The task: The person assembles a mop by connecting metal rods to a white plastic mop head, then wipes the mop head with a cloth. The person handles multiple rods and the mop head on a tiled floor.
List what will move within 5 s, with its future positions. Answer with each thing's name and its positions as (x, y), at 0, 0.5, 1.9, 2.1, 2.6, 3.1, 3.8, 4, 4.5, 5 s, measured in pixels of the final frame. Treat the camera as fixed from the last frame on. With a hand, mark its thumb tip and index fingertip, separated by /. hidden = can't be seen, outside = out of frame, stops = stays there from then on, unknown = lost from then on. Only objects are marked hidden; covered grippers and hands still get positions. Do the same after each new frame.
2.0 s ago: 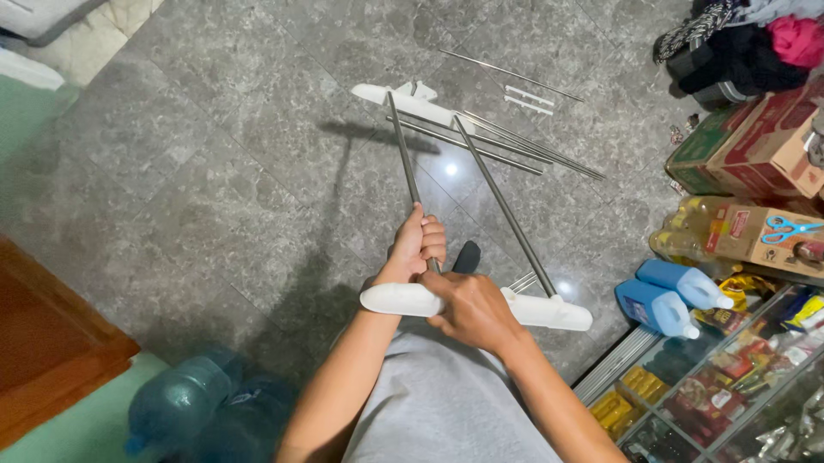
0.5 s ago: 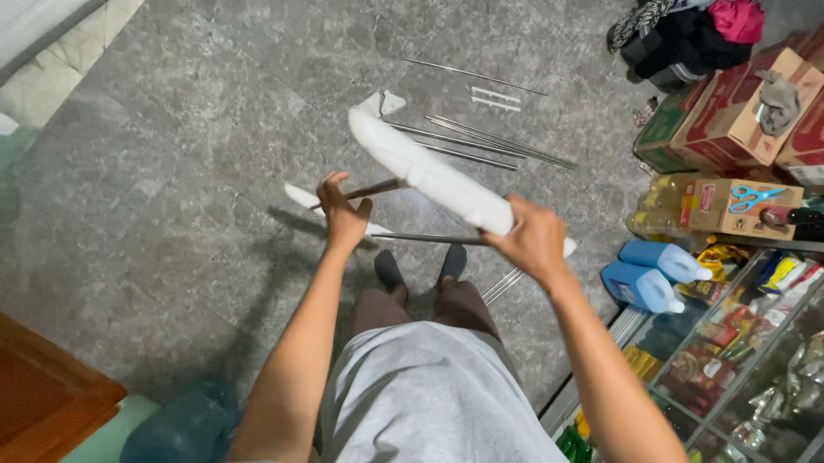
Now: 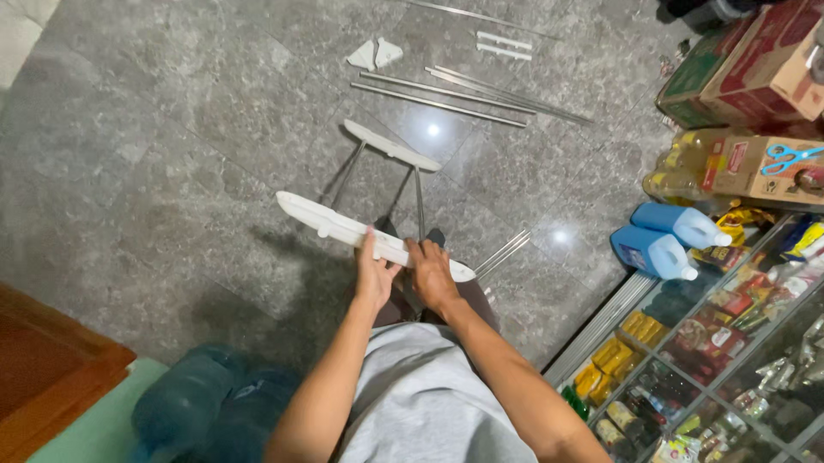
long white plastic mop head: (373, 238) (393, 247) (407, 225) (420, 221) (403, 225) (391, 245) (392, 260) (381, 292) (351, 229) (365, 161)
long white plastic mop head: (391, 147) (402, 170) (394, 178) stops
thick metal rod: (345, 177) (363, 199) stops
thick metal rod: (420, 203) (437, 218) (432, 206) stops
left hand: (360, 235)/(373, 229) (392, 244)/(387, 243) (414, 250)/(421, 227) (359, 217)/(362, 192) (355, 245)/(351, 215) (340, 243)/(344, 234) (338, 249)/(340, 248) (333, 250)/(335, 245) (270, 205)/(249, 170) (356, 227)/(355, 202)
right hand: (417, 275)/(409, 239) (427, 280)/(445, 259) (462, 255)/(464, 241) (476, 238)/(474, 225) (377, 246)/(385, 219) (374, 256)/(377, 237) (375, 262)/(379, 256) (372, 242)/(375, 230) (403, 268)/(410, 240) (373, 258)/(405, 223)

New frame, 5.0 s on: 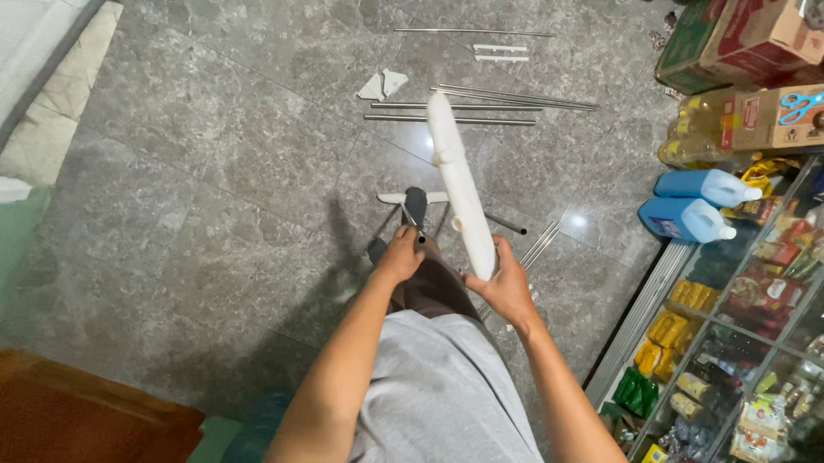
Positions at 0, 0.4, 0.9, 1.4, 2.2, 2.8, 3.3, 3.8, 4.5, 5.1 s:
long white plastic mop head: (461, 190) (523, 231) (537, 266) (502, 260) (478, 219) (493, 218) stops
long white plastic mop head: (422, 197) (422, 197) (410, 194) (461, 185) (452, 193) (489, 237) (535, 258) (524, 248) (511, 275) (430, 253)
thick metal rod: (412, 223) (410, 218) (392, 202) (414, 203) (388, 214) (328, 237) (433, 270) (431, 230) (333, 144) (445, 346)
thick metal rod: (496, 220) (496, 220) (466, 156) (444, 117) (445, 157) (407, 145) (471, 138) (512, 158) (480, 78) (529, 242)
left hand: (421, 251)/(415, 227) (420, 234)/(420, 226) (401, 194)/(401, 191) (385, 193)/(385, 194) (350, 191)/(358, 206) (278, 190)/(292, 210) (405, 226)/(416, 242) (436, 237)/(443, 257) (395, 166)/(388, 200) (446, 351)/(450, 341)
right hand: (465, 275)/(486, 238) (513, 299)/(530, 268) (525, 287)/(516, 288) (488, 270)/(487, 272) (461, 235)/(472, 232) (485, 262)/(478, 261) (500, 312)/(503, 302) (485, 303)/(487, 300) (528, 309)/(519, 302) (464, 368)/(438, 366)

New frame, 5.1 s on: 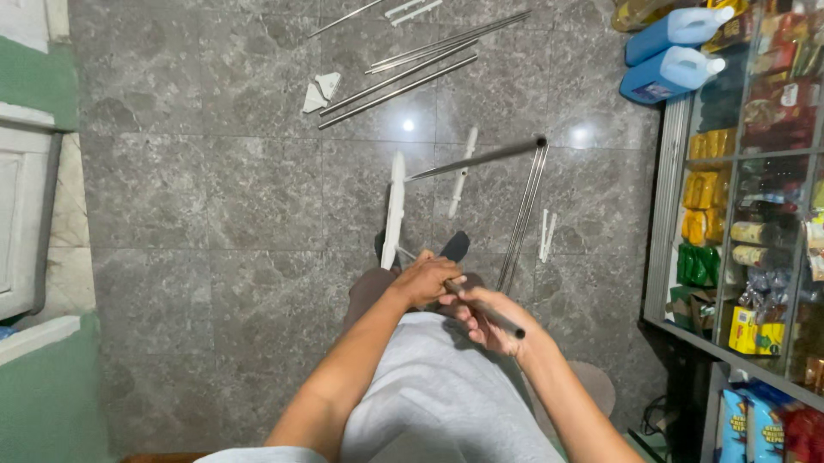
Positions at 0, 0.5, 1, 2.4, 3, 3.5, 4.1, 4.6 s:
long white plastic mop head: (394, 210) (407, 186) (421, 197) stops
thick metal rod: (457, 289) (412, 255) (415, 256) (404, 268) (404, 256) (396, 283) (412, 180) (425, 158)
thick metal rod: (476, 159) (491, 222) (487, 228) (470, 249) stops
left hand: (455, 290)/(455, 281) (422, 270)/(423, 265) (421, 271)/(426, 275) (415, 277)/(417, 287) (398, 250)/(405, 262) (409, 288)/(414, 298) (430, 261)/(433, 260) (383, 231)/(383, 219)
right hand: (464, 293)/(444, 302) (423, 277)/(424, 283) (418, 274)/(418, 282) (414, 276)/(410, 286) (411, 281)/(406, 292) (410, 275)/(403, 291) (429, 272)/(421, 278) (488, 279)/(496, 276)

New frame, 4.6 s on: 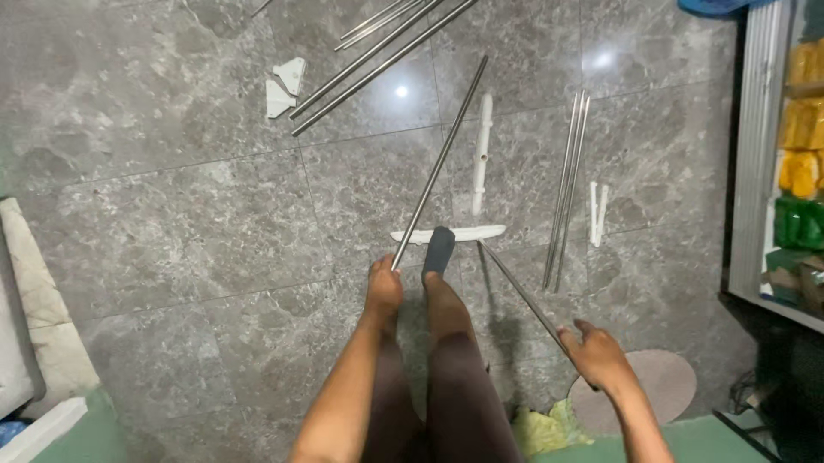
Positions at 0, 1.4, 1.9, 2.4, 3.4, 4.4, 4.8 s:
thick metal rod: (438, 167) (468, 179) stops
thick metal rod: (534, 309) hidden (525, 377) (470, 395) (459, 384) (488, 224) (466, 204)
left hand: (396, 270)/(394, 253) (433, 233)/(423, 224) (422, 357)/(418, 340) (468, 427)/(472, 404) (476, 397)/(483, 407) (438, 386)/(435, 370) (423, 339)/(422, 324)

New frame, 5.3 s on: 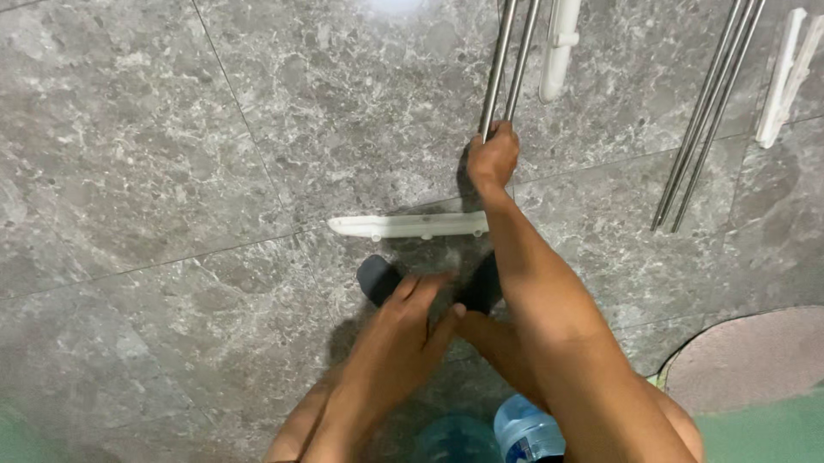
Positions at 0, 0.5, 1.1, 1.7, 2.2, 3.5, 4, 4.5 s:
long white plastic mop head: (418, 226) (423, 225) (430, 179) hidden hidden hidden hidden hidden
thick metal rod: (497, 67) outside stops
left hand: (455, 309)/(449, 272) (445, 286)/(432, 259) (423, 309)/(416, 284) unknown
right hand: (479, 136)/(493, 128) (454, 230)/(466, 199) (469, 252)/(470, 220) unknown

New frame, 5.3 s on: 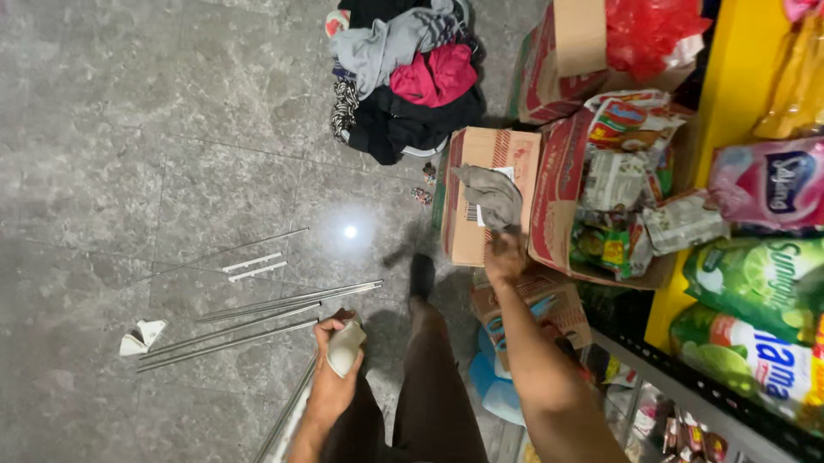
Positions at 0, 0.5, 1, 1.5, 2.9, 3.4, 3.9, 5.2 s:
long white plastic mop head: (345, 347) (404, 287) outside outside outside outside outside outside
grey cloth: (491, 194) (488, 194) (401, 412) outside outside outside outside outside
left hand: (360, 347)/(343, 324) (410, 293)/(394, 266) outside/(248, 405) outside outside unknown
right hand: (489, 240)/(505, 231) (496, 214)/(509, 204) (470, 454)/(452, 388) outside outside unknown

